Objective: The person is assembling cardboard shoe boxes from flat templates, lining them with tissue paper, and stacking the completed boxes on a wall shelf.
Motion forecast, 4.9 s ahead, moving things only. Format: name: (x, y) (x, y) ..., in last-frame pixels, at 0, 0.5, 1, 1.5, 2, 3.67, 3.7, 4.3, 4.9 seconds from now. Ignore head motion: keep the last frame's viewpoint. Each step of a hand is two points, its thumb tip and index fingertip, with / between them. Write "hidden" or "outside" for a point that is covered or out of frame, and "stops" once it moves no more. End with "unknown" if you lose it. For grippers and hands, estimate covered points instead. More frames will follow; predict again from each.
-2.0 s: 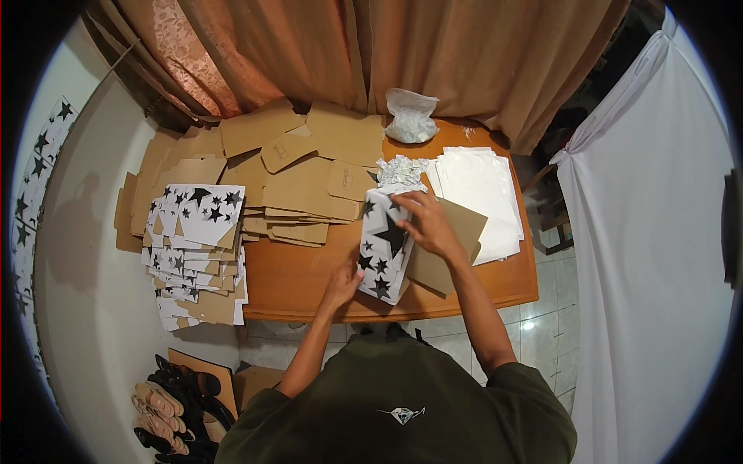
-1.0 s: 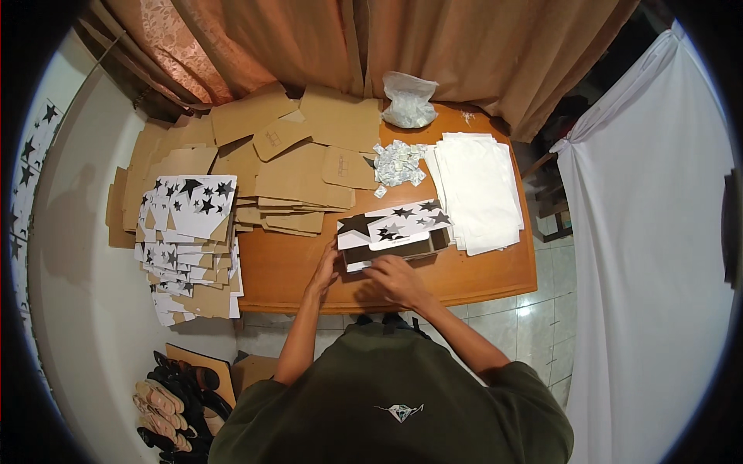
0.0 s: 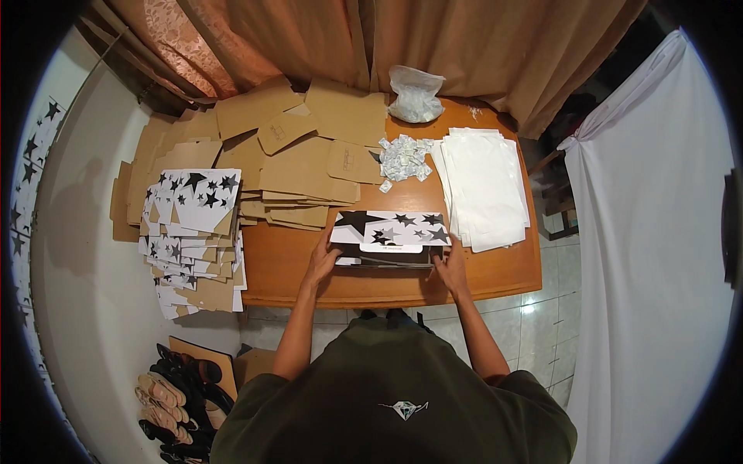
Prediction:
star-patterned shoe box: (390, 238) (389, 236) (392, 234) (390, 230) (389, 231) (390, 221) stops
white tissue paper sheet: (485, 188) (485, 188) (485, 188) (485, 188) (485, 188) (485, 188) (485, 188) (480, 188) (501, 186)
left hand: (338, 252)/(336, 232) (341, 211)/(343, 207) (346, 203)/(344, 212) (337, 240)/(338, 229) (343, 246)/(339, 231) (399, 240)/(383, 203) (409, 237)/(393, 201) (476, 231)/(475, 213) (493, 189)/(491, 186)
right hand: (438, 255)/(449, 233) (440, 215)/(439, 209) (434, 206)/(439, 215) (446, 242)/(443, 233) (434, 247)/(439, 232) (456, 246)/(475, 226) (462, 245)/(481, 226) (496, 226)/(500, 208) (534, 197)/(536, 184)

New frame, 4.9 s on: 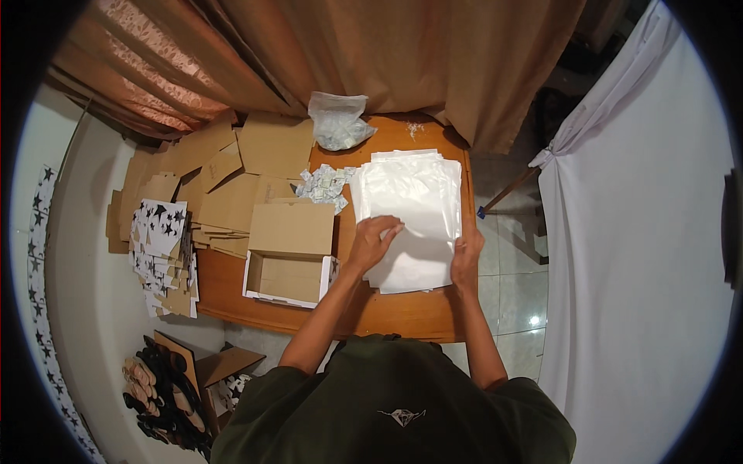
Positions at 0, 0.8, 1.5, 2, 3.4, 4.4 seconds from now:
white tissue paper sheet: (410, 224) (296, 236) (296, 267) (288, 267) (305, 279) (289, 277)
left hand: (397, 229)/(397, 224) (245, 253)/(252, 249) (256, 265)/(254, 258) (280, 275)/(282, 257) (296, 281)/(309, 260) (298, 211)/(301, 201)
right hand: (455, 237)/(468, 218) (352, 248)/(358, 245) (355, 275)/(368, 274) (315, 275)/(313, 253) (328, 279)/(320, 260) (321, 218)/(327, 206)

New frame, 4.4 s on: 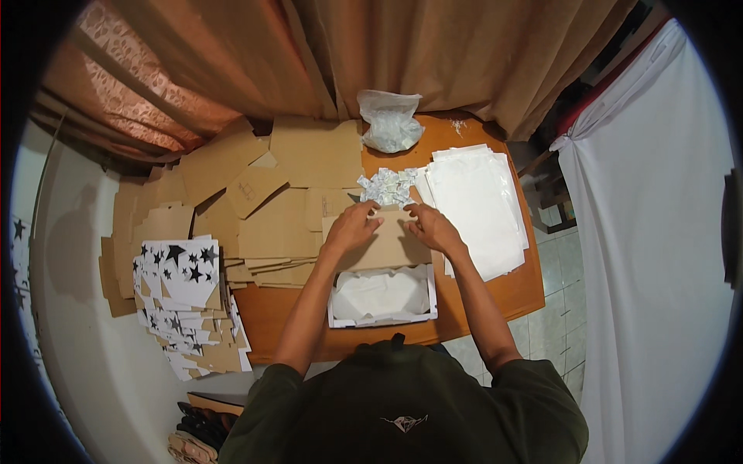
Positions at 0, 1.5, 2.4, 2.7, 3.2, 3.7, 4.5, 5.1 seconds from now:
star-patterned shoe box: (382, 274) (382, 274) (374, 281) (374, 279) (369, 339) (375, 346) (376, 332) (376, 330)
small silica gel packet: hidden (391, 248) (381, 296) (381, 296) (381, 296) hidden hidden hidden
left hand: (382, 222)/(378, 210) (387, 245)/(383, 242) (362, 222)/(362, 200) (358, 225)/(359, 201) (361, 256)/(357, 244) (362, 315)/(364, 302) (357, 321)/(367, 311) (377, 318)/(378, 314)
right hand: (407, 226)/(407, 212) (397, 246)/(397, 242) (390, 219)/(395, 195) (387, 226)/(391, 198) (388, 251)/(393, 240) (396, 312)/(397, 299) (401, 318)/(391, 311) (396, 323)/(387, 314)

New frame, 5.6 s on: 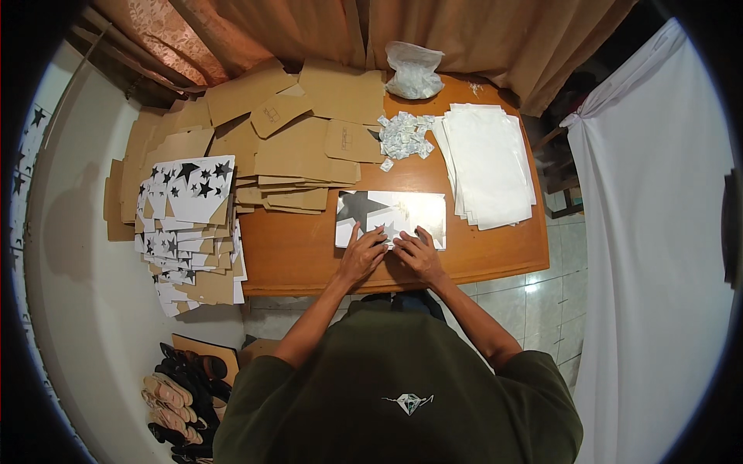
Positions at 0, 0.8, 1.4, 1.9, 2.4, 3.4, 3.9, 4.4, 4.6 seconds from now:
star-patterned shoe box: (391, 220) (393, 220) (391, 222) (396, 262) (332, 425) hidden hidden hidden hidden
left hand: (385, 252)/(384, 249) (388, 244)/(383, 233) (445, 261)/(408, 258) (418, 293)/(378, 305) (395, 445)/outside unknown
right hand: (402, 256)/(396, 248) (433, 201)/(435, 183) (438, 208)/(427, 177) (424, 252)/(405, 225) (385, 422)/(347, 429) unknown

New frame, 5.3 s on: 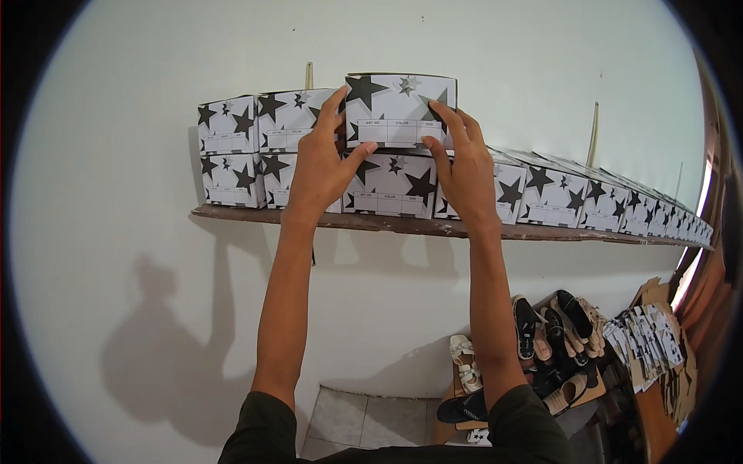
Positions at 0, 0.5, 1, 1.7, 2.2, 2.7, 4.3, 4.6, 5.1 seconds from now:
star-patterned shoe box: (401, 113) (414, 120) (413, 122) (388, 110) (388, 110) hidden hidden hidden hidden
left hand: (378, 145)/(349, 91) (382, 169)/(374, 132) (387, 177)/(379, 140) (427, 331)/(430, 288) (555, 427)/(561, 409) (627, 430)/(629, 420) (659, 364)/(660, 358) (653, 363)/(661, 356) (666, 345)/(668, 332)
right hand: (428, 136)/(437, 106) (419, 159)/(434, 132) (412, 166)/(426, 138) (488, 319)/(521, 282) (586, 458)/(607, 446) (636, 459)/(649, 450) (667, 378)/(671, 367) (663, 382)/(665, 371) (680, 361)/(683, 354)

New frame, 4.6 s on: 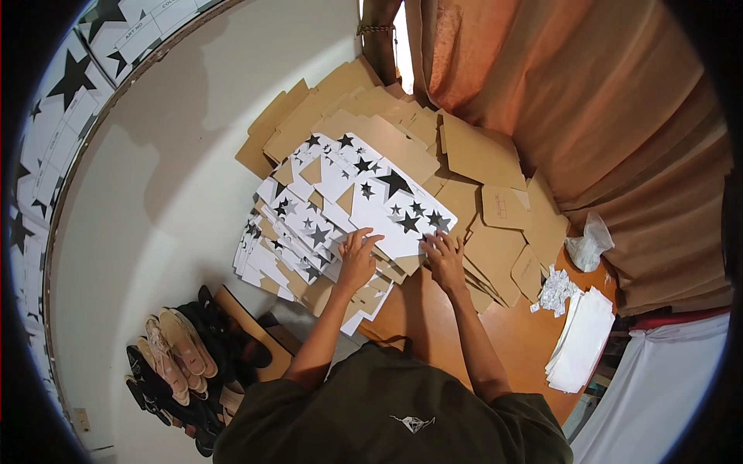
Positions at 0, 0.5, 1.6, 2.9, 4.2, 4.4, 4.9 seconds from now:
star-patterned cardboard box template: (385, 200) (384, 184) (417, 229) (561, 364) (555, 346) (560, 347) (566, 349)
left hand: (367, 259)/(381, 238) (367, 232)/(353, 206) (423, 301)/(436, 268) (558, 393)/(570, 377) (568, 363)/(582, 335) (571, 365)/(585, 337) (578, 368)/(597, 338)
right hand: (430, 261)/(422, 244) (441, 239)/(439, 228) (432, 309)/(463, 261) (561, 386)/(578, 367) (558, 357)/(600, 343) (567, 357)/(618, 343) (584, 356)/(624, 339)

